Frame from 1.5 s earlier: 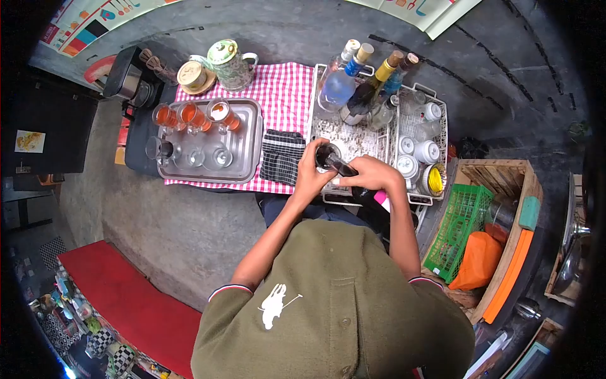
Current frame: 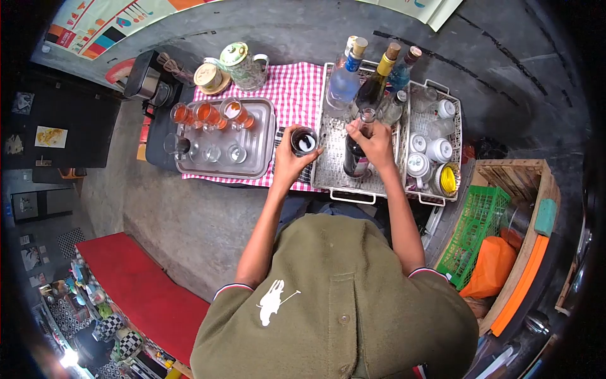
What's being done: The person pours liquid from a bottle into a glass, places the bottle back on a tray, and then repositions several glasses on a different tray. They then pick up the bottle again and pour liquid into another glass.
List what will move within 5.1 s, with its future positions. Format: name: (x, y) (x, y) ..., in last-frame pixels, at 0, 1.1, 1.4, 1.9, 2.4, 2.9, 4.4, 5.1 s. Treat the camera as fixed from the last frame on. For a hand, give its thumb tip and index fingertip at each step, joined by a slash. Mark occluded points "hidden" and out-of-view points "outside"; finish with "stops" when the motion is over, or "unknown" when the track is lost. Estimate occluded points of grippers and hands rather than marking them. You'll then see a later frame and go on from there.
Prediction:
clear drinking glass: (304, 143) (307, 143) (310, 146) (311, 155) (304, 163) (274, 169) (185, 152) (174, 142)
left hand: (321, 150)/(302, 129) (324, 152)/(309, 130) (327, 156)/(312, 132) (330, 167)/(314, 142) (322, 174)/(308, 148) (290, 177)/(273, 152) (175, 175)/(171, 141) (174, 154)/(167, 131)
right hand: (347, 127)/(356, 128) (341, 140)/(349, 136) (344, 147)/(353, 141) (342, 155)/(354, 143) (360, 167)/(376, 146) (284, 192)/(286, 154) (179, 168)/(185, 140) (169, 152)/(175, 129)

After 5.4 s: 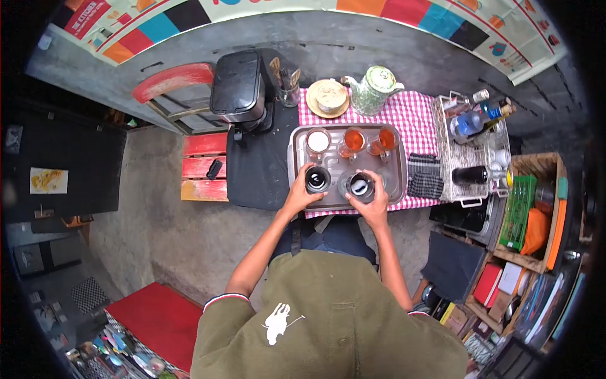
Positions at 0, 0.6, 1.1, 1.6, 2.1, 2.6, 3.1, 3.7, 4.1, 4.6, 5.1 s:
clear drinking glass: (361, 186) (356, 196) (352, 195) (336, 189) (323, 180) (318, 180) (314, 179) (314, 181) (314, 181) (311, 181) (308, 184)
stemmed glass with dark drink: (317, 179) (318, 178) (316, 180) (315, 181) (309, 183) (309, 179) (307, 179) (307, 180) (307, 179) (305, 179) (302, 181)
left hand: (326, 194)/(312, 163) (326, 192)/(313, 165) (323, 194)/(315, 168) (322, 199)/(318, 168) (320, 200)/(313, 167) (319, 195)/(311, 165) (315, 192)/(308, 163) (314, 192)/(307, 164) (315, 192)/(306, 164) (312, 190)/(304, 163) (309, 191)/(302, 166)
right hand: (348, 193)/(365, 170) (342, 204)/(363, 184) (339, 202)/(358, 181) (324, 200)/(341, 173) (313, 192)/(334, 166) (310, 194)/(327, 167) (308, 191)/(323, 164) (308, 192)/(319, 165) (308, 192)/(319, 165) (306, 192)/(316, 165) (304, 194)/(313, 166)

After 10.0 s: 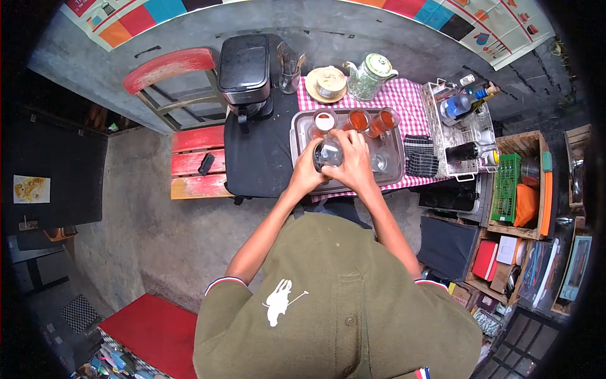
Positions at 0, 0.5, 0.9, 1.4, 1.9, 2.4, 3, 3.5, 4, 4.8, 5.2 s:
clear drinking glass: (330, 153) (330, 156) (331, 159) (338, 159) (342, 159) (364, 145) (363, 162) (365, 161) (376, 159) (371, 164) (371, 168)
stemmed glass with dark drink: (318, 157) (318, 159) (318, 162) (324, 166) (327, 164) (320, 159) (331, 168) (326, 161) (325, 162) (328, 159) (329, 159)
left hand: (333, 172)/(320, 139) (333, 175)/(320, 142) (334, 177)/(321, 145) (338, 180)/(327, 148) (341, 177)/(327, 144) (333, 173)/(318, 144) (341, 183)/(330, 150) (336, 174)/(323, 147) (334, 173)/(318, 149) (339, 171)/(320, 145) (342, 171)/(321, 145)
right hand: (327, 168)/(333, 134) (328, 172)/(333, 137) (329, 176)/(334, 139) (342, 174)/(338, 143) (353, 167)/(342, 141) (352, 158)/(371, 132) (353, 172)/(369, 149) (355, 170)/(371, 149) (364, 167)/(382, 148) (360, 172)/(377, 153) (360, 175)/(376, 156)

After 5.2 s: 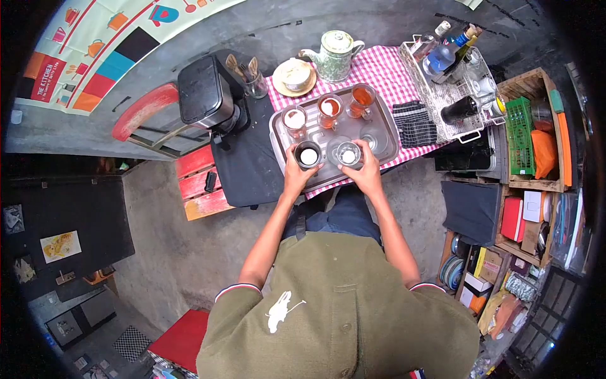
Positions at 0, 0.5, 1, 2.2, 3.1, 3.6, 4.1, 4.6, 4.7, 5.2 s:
clear bottle of dark liquid: (461, 109) (461, 109) (461, 109) (461, 109) (462, 108) (462, 109) (477, 109) stops
clear drinking glass: (349, 155) (354, 156) (380, 155) (439, 130) (453, 107) (455, 107) (466, 108) stops
left hand: (323, 164)/(296, 143) (318, 171)/(288, 148) (369, 182)/(354, 156) (441, 143)/(438, 117) (462, 118)/(450, 97) (461, 116)/(450, 94) (472, 119)/(461, 96) (476, 122)/(465, 97) (475, 121)/(465, 96) (476, 115)/(463, 92)
right hand: (340, 166)/(353, 142) (344, 167)/(358, 144) (371, 170)/(383, 142) (445, 137)/(452, 118) (469, 100)/(472, 97) (471, 96)/(472, 96) (485, 94)/(485, 96) (489, 99)/(489, 100) (489, 98)/(489, 99) (485, 94)/(485, 95)

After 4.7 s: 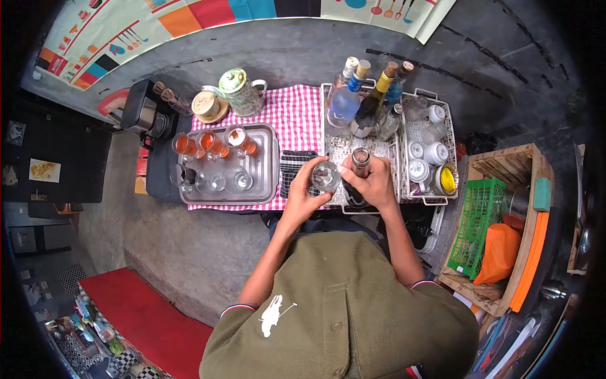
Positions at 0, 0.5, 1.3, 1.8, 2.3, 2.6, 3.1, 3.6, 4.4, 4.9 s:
clear bottle of dark liquid: (357, 178) (361, 179) (365, 177) (356, 170) (353, 172) (355, 172) (355, 171) (352, 168) (371, 184) (368, 200)
clear drinking glass: (326, 177) (325, 171) (321, 173) (318, 171) (320, 173) (321, 175) (320, 180) (312, 177) (317, 166) (323, 166)
left hand: (329, 193)/(325, 159) (334, 187)/(323, 153) (331, 187)/(319, 156) (329, 187)/(318, 155) (330, 189)/(319, 156) (330, 192)/(320, 158) (329, 196)/(319, 163) (324, 192)/(312, 159) (329, 180)/(315, 149) (334, 181)/(322, 150)
right hand: (341, 168)/(351, 169) (340, 161)/(353, 162) (358, 151)/(364, 156) (354, 152)/(356, 155) (346, 165)/(356, 160) (345, 177)/(358, 156) (344, 173)/(358, 156) (347, 162)/(353, 150) (357, 177)/(362, 166) (347, 197)/(352, 187)

